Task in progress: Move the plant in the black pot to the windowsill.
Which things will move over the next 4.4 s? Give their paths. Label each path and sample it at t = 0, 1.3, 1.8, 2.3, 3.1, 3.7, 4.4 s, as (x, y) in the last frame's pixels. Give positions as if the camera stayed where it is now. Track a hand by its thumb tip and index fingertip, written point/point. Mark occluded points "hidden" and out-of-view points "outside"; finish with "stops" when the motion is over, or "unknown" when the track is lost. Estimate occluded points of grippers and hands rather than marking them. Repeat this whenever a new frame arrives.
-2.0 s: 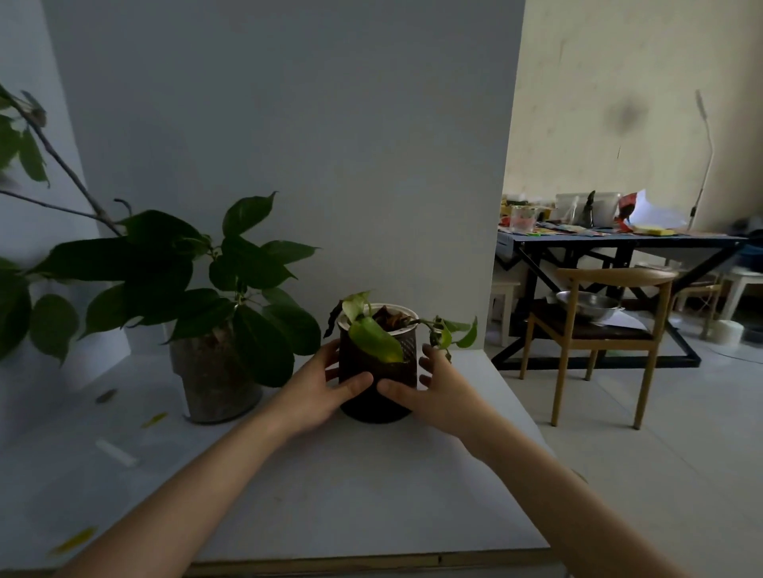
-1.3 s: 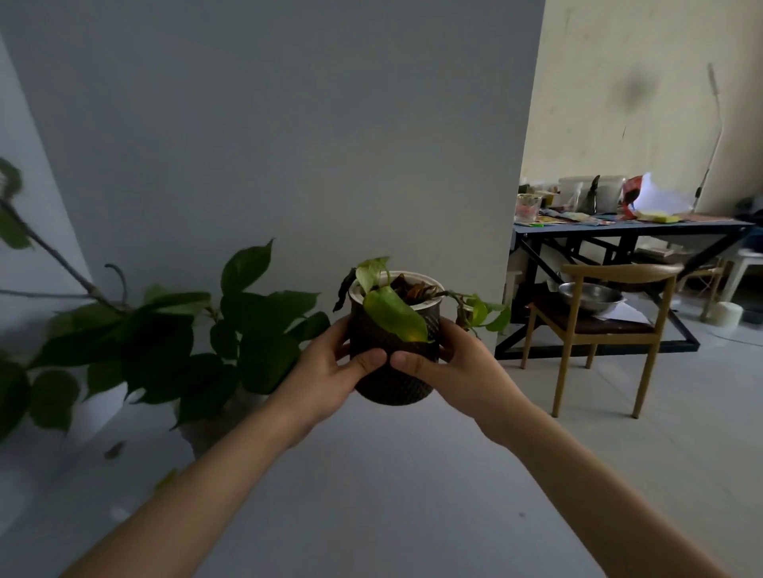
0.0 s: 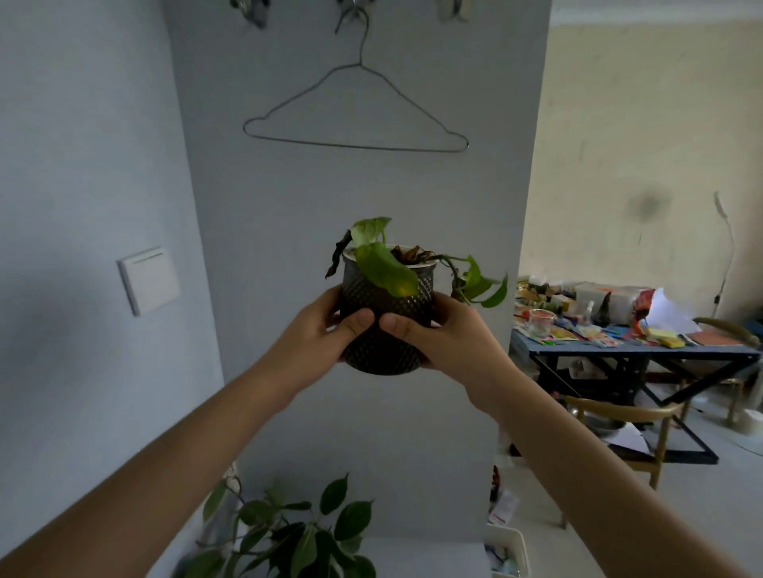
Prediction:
small plant in black pot: (387, 304) (687, 249) outside outside outside outside outside
left hand: (370, 309)/(367, 286) (661, 246)/(636, 230) outside outside outside outside outside
right hand: (381, 317)/(399, 296) (683, 263)/(701, 253) outside outside outside outside outside

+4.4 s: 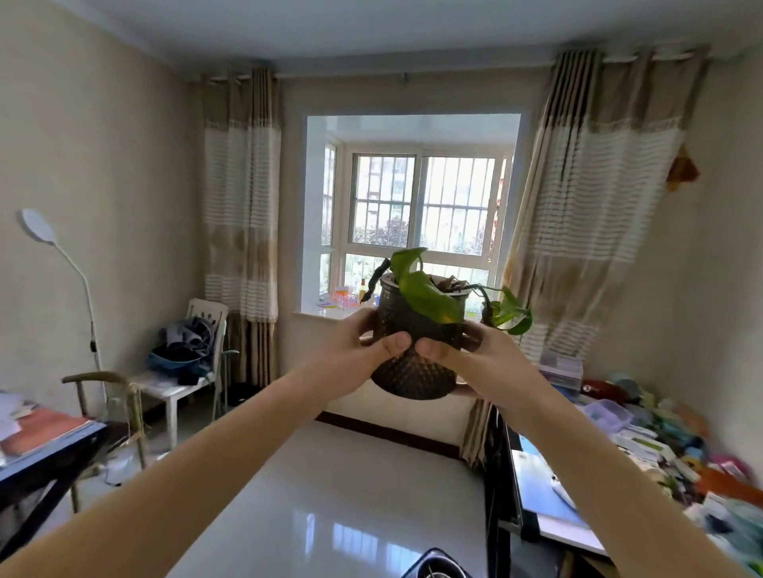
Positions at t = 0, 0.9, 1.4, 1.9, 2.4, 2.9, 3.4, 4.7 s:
small plant in black pot: (418, 330) (377, 274) (385, 261) (370, 261) (371, 257) (379, 253) (377, 250) (395, 249)
left hand: (406, 335)/(398, 314) (371, 274)/(372, 269) (380, 262)/(380, 257) (368, 260)/(367, 257) (367, 256)/(369, 253) (376, 254)/(377, 251) (374, 252)/(375, 249) (392, 250)/(394, 248)
right hand: (419, 345)/(428, 327) (375, 275)/(381, 273) (385, 262)/(387, 260) (369, 260)/(371, 258) (370, 257)/(371, 256) (379, 254)/(380, 252) (376, 252)/(377, 250) (394, 250)/(395, 248)

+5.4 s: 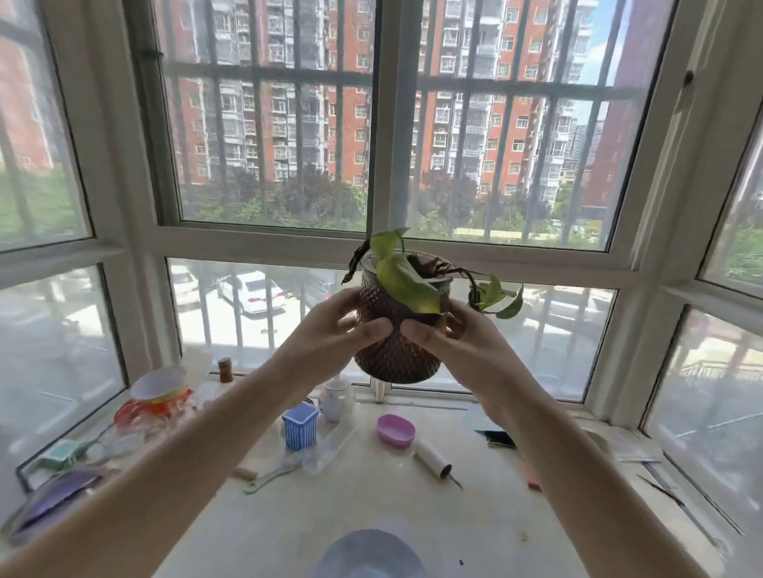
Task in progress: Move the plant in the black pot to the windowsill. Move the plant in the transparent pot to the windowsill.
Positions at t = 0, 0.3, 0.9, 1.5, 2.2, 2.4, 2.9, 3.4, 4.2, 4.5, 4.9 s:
small plant in black pot: (402, 312) (403, 327) (398, 385) (376, 469) (369, 517) (372, 533) (374, 549) (366, 561) (366, 561) hidden hidden
left hand: (388, 322)/(387, 297) (396, 344)/(393, 322) (386, 420)/(386, 390) (362, 517)/(362, 484) (356, 574)/(350, 531) outside/(353, 544) outside/(352, 559) (343, 572)/(337, 531) (326, 330)/(321, 305) (332, 281)/(326, 260) (190, 269)/(188, 243)
right hand: (405, 323)/(407, 303) (414, 345)/(414, 325) (403, 423)/(404, 398) (378, 522)/(381, 495) (368, 577)/(371, 548) outside/(373, 562) outside outside (367, 345)/(373, 323) (369, 287)/(370, 272) (269, 261)/(271, 242)

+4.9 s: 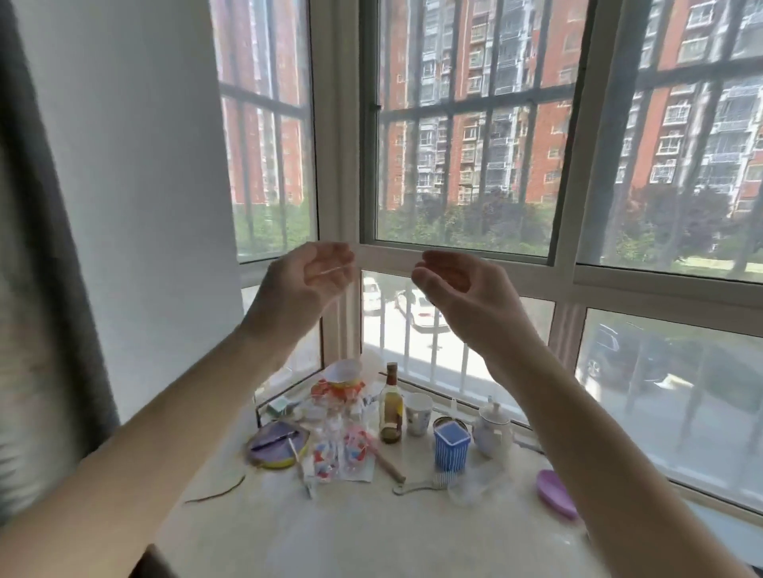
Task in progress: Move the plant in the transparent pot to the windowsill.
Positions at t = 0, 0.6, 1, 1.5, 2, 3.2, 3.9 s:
left hand: (349, 274)/(351, 252) outside unknown
right hand: (414, 272)/(420, 254) outside unknown

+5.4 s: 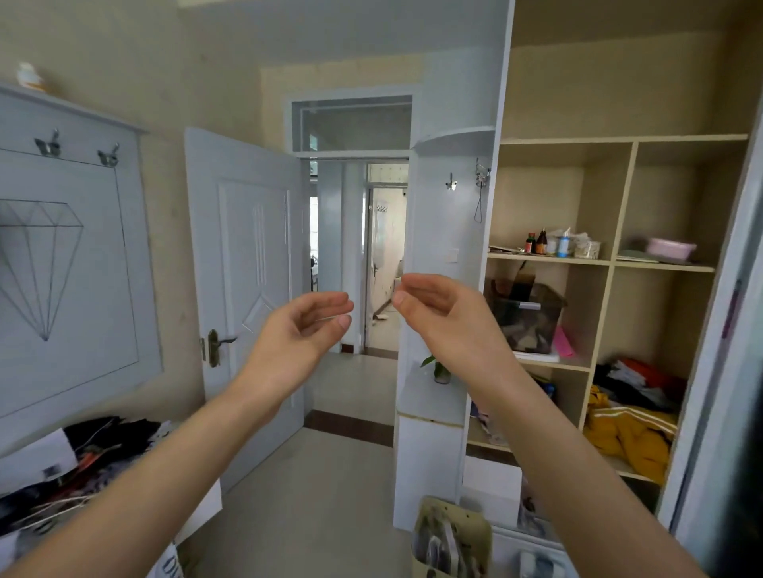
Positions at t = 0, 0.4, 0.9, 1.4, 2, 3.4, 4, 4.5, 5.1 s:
left hand: (343, 320)/(345, 299) (358, 272)/(358, 258) (341, 259)/(340, 249) (327, 246)/(328, 238) (343, 240)/(344, 234) (394, 240)/(396, 235) (413, 241)/(417, 237) (432, 248)/(435, 244) (411, 254)/(416, 251)
right hand: (396, 292)/(401, 270) (400, 255)/(400, 244) (372, 250)/(373, 242) (351, 241)/(354, 235) (363, 235)/(365, 231) (403, 236)/(408, 234) (414, 238)/(421, 236) (433, 245)/(440, 243) (411, 253)/(417, 252)

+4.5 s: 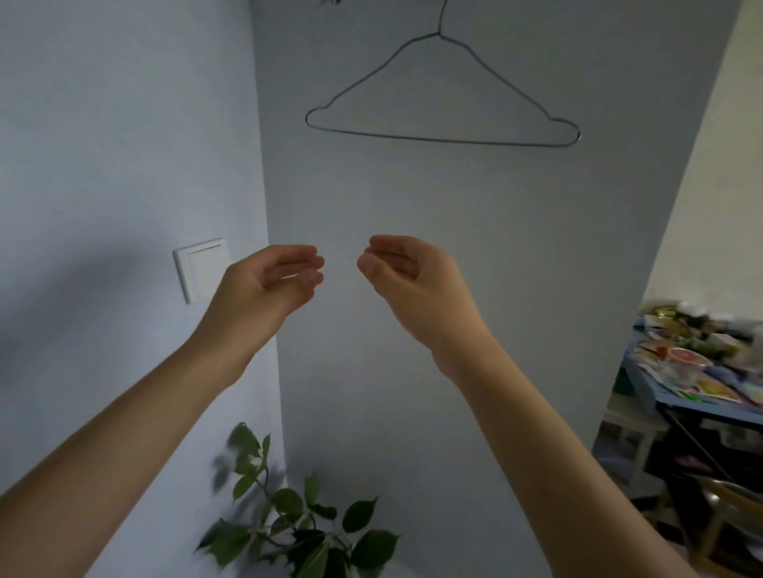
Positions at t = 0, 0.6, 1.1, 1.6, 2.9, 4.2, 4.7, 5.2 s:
leafy plant in transparent pot: (322, 555) (322, 555) (322, 555) (322, 555) (322, 555) (346, 535) (351, 477) (362, 362)
left hand: (314, 273)/(317, 248) (213, 357)/(231, 322) (230, 487)/(242, 455) (263, 549)/(272, 517) outside/(298, 554) (330, 576)/(338, 529) (330, 512)/(341, 463) (340, 401)/(343, 362)
right hand: (365, 257)/(373, 239) (290, 361)/(317, 333) (280, 519)/(306, 482) (284, 572)/(306, 538) outside (333, 575)/(366, 537) (319, 536)/(370, 474) (345, 401)/(379, 376)

